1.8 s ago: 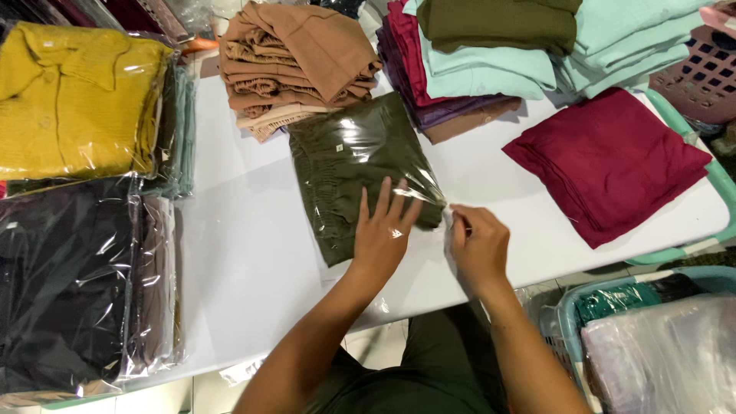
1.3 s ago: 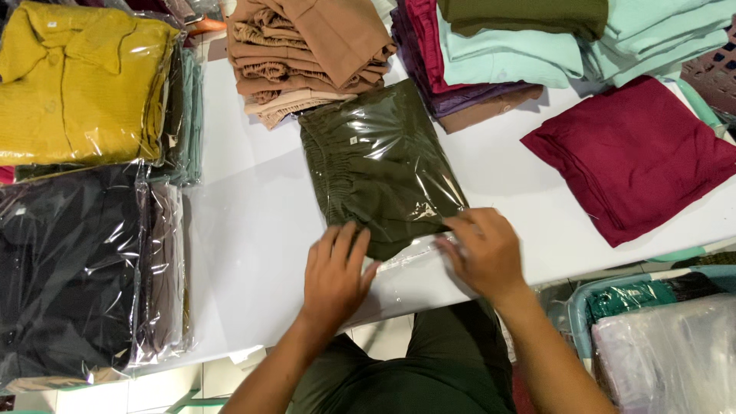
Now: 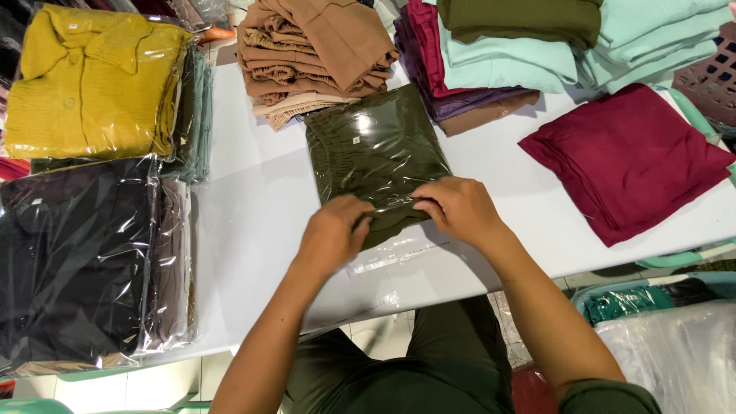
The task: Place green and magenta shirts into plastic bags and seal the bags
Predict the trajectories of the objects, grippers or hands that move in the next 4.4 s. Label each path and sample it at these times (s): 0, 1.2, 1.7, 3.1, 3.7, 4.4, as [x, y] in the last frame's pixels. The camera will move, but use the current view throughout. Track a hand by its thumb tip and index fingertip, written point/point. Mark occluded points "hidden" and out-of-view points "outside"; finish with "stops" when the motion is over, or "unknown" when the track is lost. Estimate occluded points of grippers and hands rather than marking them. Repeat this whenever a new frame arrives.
left hand: [369, 224]/[374, 215] [373, 230]/[374, 226] [362, 225]/[365, 218] [373, 246]/[380, 242] [322, 259]/[323, 266] [320, 268]/[327, 266]
right hand: [418, 200]/[416, 197] [456, 196]/[457, 203] [450, 204]/[449, 197] [456, 223]/[458, 224] [435, 220]/[426, 219] [328, 272]/[332, 275]

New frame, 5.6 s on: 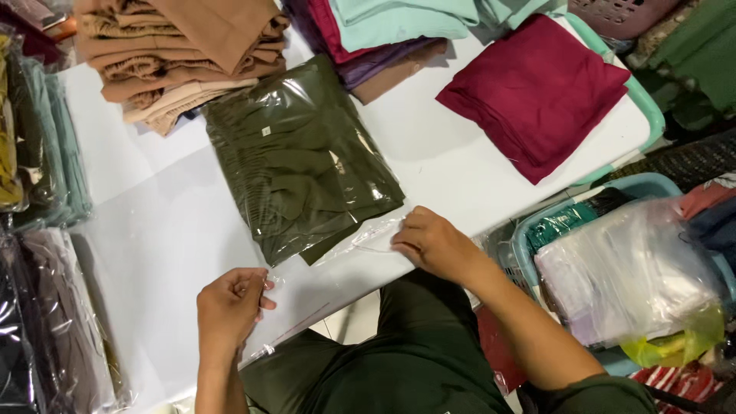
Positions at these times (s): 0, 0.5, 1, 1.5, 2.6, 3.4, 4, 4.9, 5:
left hand: [258, 278]/[269, 277] [263, 271]/[271, 277] [259, 273]/[267, 276] [262, 268]/[265, 279] [293, 224]/[299, 221] [294, 217]/[295, 205] [295, 215]/[299, 206] [258, 264]/[271, 252] [258, 266]/[268, 258]
right hand: [388, 250]/[390, 245] [389, 236]/[391, 246] [425, 212]/[429, 217] [529, 202]/[532, 202] [338, 224]/[340, 208] [346, 212]/[351, 194] [370, 178]/[370, 178] [413, 184]/[403, 187] [407, 191]/[401, 193]

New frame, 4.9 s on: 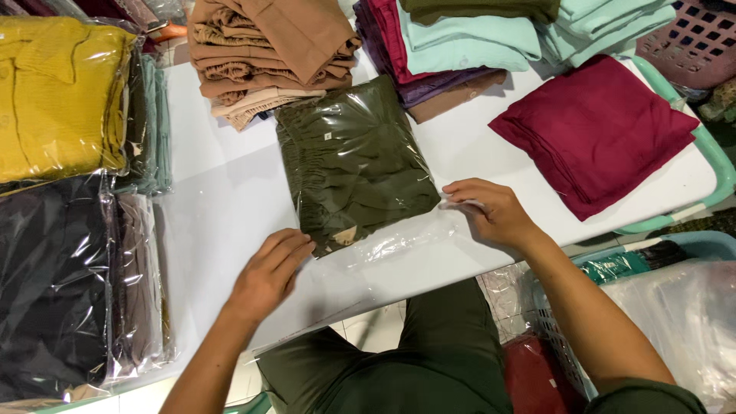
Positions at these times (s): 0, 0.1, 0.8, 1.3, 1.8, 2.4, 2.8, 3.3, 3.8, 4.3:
olive green shirt in clear plastic bag: [354, 164] [355, 163] [353, 161] [351, 155] [354, 160] [355, 158] [354, 155] [351, 158] [277, 104] [314, 194]
left hand: [304, 253]/[317, 244] [304, 255]/[314, 249] [304, 261]/[308, 258] [290, 223]/[294, 229] [297, 229]/[299, 236] [300, 228]/[301, 227] [325, 215]/[324, 215] [284, 211]/[275, 201] [220, 171]/[230, 167] [239, 200]/[232, 210]
right hand: [457, 202]/[447, 203] [450, 207]/[444, 208] [445, 209]/[446, 213] [449, 179]/[447, 182] [437, 191]/[446, 186] [438, 192]/[428, 193] [414, 203]/[414, 192] [342, 214]/[341, 198] [363, 75]/[358, 90] [370, 150]/[386, 158]

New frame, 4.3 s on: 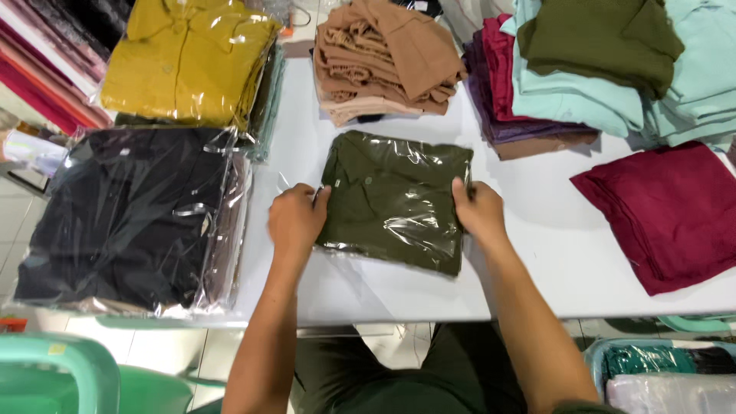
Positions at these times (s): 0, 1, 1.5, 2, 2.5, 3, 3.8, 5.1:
olive green shirt in clear plastic bag: [396, 201] [391, 198] [392, 196] [403, 200] [438, 206] [560, 225] [570, 234] [570, 234]
folded magenta shirt: [667, 215] [667, 215] [667, 215] [667, 215] [667, 215] [667, 215] [679, 212] [664, 195]
clear plastic bag: [351, 247] [351, 247] [351, 247] [323, 242] [321, 241] [346, 219] [381, 208] [381, 208]
left hand: [327, 188]/[315, 195] [386, 185]/[385, 158] [337, 230]/[319, 226] [355, 230]/[337, 224] [355, 224]/[346, 214] [398, 232]/[374, 196] [438, 226]/[427, 188] [711, 213]/[707, 197]
right hand: [456, 176]/[465, 187] [387, 178]/[396, 151] [386, 173]/[408, 148] [431, 187]/[472, 180] [466, 201]/[493, 190] [588, 221]/[611, 214] [726, 226]/outside outside/[714, 242]

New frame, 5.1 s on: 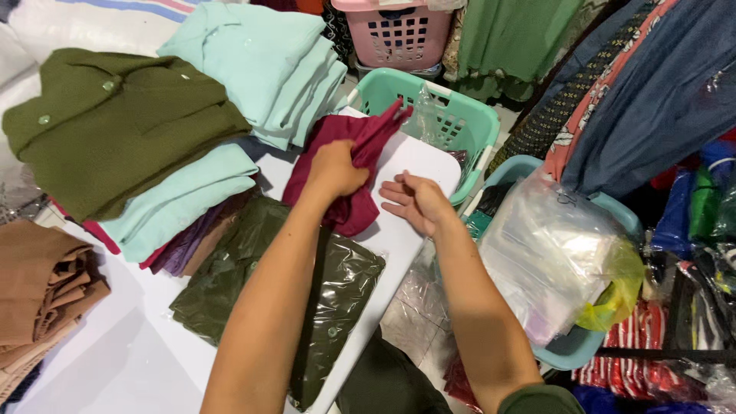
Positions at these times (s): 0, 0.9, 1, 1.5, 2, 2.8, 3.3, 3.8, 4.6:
folded magenta shirt: [343, 169] [369, 206] [358, 212] [280, 276] [280, 278] [290, 285] [319, 262] [321, 259] [154, 410]
left hand: [364, 171]/[356, 158] [335, 196]/[324, 175] [319, 199]/[311, 174] [205, 265]/[190, 231] [293, 384]/[272, 403] [225, 339]/[237, 342] [251, 306]/[244, 316] [245, 282]/[263, 289] outside
right hand: [403, 170]/[392, 177] [394, 185]/[401, 173] [389, 188]/[398, 174] [307, 374]/[311, 352] [233, 257]/[230, 219] [305, 258]/[326, 240] [334, 238]/[359, 227] [315, 240]/[321, 221] [154, 399]/[151, 362]

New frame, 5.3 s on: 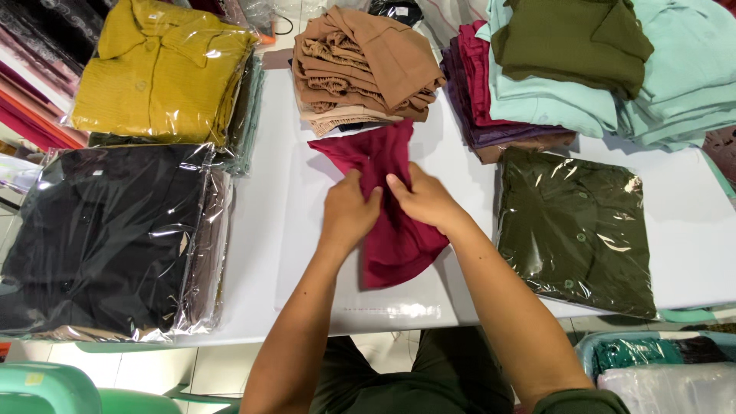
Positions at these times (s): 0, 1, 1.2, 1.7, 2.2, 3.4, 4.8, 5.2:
folded magenta shirt: [385, 205] [414, 192] [437, 194] [474, 216] [490, 220] [442, 272] [414, 200] [404, 185]
clear plastic bag: [359, 236] [323, 229] [332, 222] [334, 220] [347, 208] [366, 202] [385, 177] [402, 186]
left hand: [381, 189]/[368, 187] [366, 249]/[326, 219] [375, 246]/[344, 218] [381, 265]/[383, 261] [374, 243]/[366, 203] [395, 227]/[402, 229] [412, 255]/[453, 225] [430, 268]/[464, 250]
right hand: [390, 175]/[400, 172] [420, 202]/[415, 170] [445, 205]/[441, 169] [483, 229]/[479, 191] [502, 247]/[494, 204] [511, 292]/[482, 263] [438, 219]/[446, 221] [421, 218]/[428, 211]

